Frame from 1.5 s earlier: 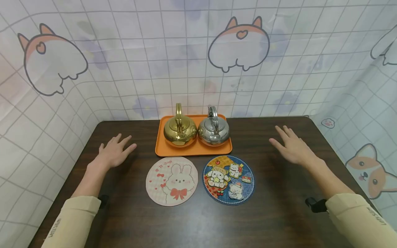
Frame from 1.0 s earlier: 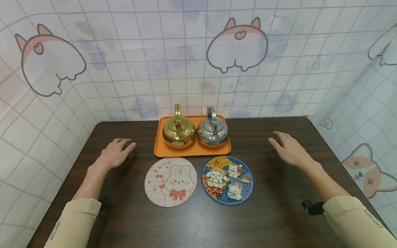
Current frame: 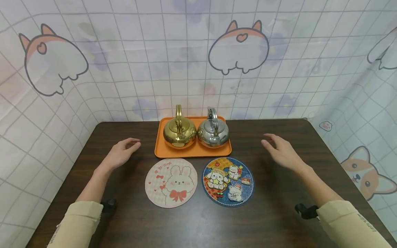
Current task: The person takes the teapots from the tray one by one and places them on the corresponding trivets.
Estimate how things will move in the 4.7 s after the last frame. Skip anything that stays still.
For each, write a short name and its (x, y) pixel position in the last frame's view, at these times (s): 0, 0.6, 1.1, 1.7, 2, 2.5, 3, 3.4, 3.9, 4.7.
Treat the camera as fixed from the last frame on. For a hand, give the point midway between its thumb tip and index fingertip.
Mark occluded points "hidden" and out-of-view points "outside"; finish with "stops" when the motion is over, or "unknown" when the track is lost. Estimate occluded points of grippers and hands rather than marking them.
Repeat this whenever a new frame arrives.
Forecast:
left hand: (143, 142) (147, 142) (153, 140) (158, 142) stops
right hand: (260, 137) (253, 138) (249, 138) (239, 138) (233, 138) (223, 139) (210, 140) (203, 140) (196, 138) (188, 128)

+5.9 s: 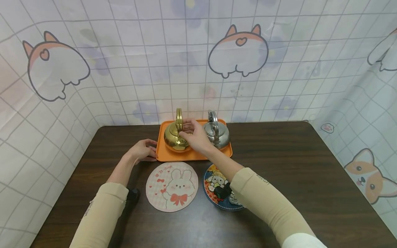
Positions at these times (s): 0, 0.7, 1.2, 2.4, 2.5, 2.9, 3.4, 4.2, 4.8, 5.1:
gold teapot: (180, 136) (179, 137) (179, 138) (179, 139) (179, 139) (180, 139) (179, 141) (179, 147) (180, 151) (179, 154)
right hand: (181, 127) (181, 129) (181, 131) (181, 132) (181, 132) (182, 132) (182, 133) (183, 139) (183, 144) (183, 146)

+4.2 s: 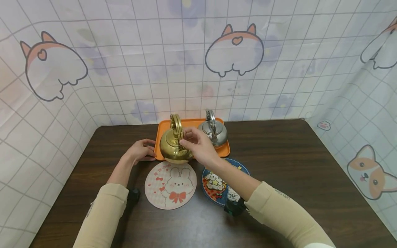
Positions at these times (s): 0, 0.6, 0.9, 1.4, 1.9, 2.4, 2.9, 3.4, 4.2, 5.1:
gold teapot: (177, 145) (178, 149) (177, 152) (175, 158) (172, 164) (170, 167) (169, 169) (169, 172) (169, 175) (170, 175)
right hand: (181, 137) (181, 142) (180, 144) (178, 149) (174, 155) (173, 159) (171, 164) (170, 167) (170, 172) (181, 167)

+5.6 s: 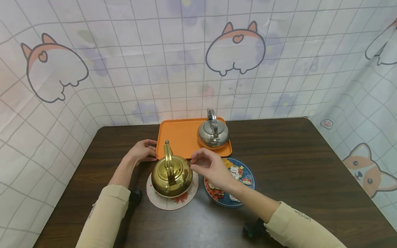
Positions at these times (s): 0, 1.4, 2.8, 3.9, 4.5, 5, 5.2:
right hand: (191, 161) (218, 131) (215, 122) (214, 123) (216, 123) stops

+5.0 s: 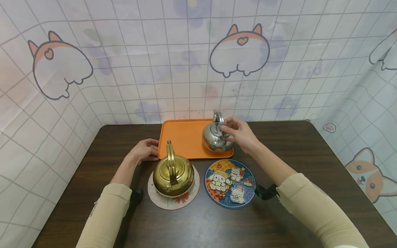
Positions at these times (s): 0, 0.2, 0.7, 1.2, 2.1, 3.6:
silver teapot: (218, 136) (218, 136) (218, 141) (221, 144) (227, 153) (232, 172)
right hand: (221, 126) (221, 127) (224, 130) (227, 135) (233, 144) (238, 166)

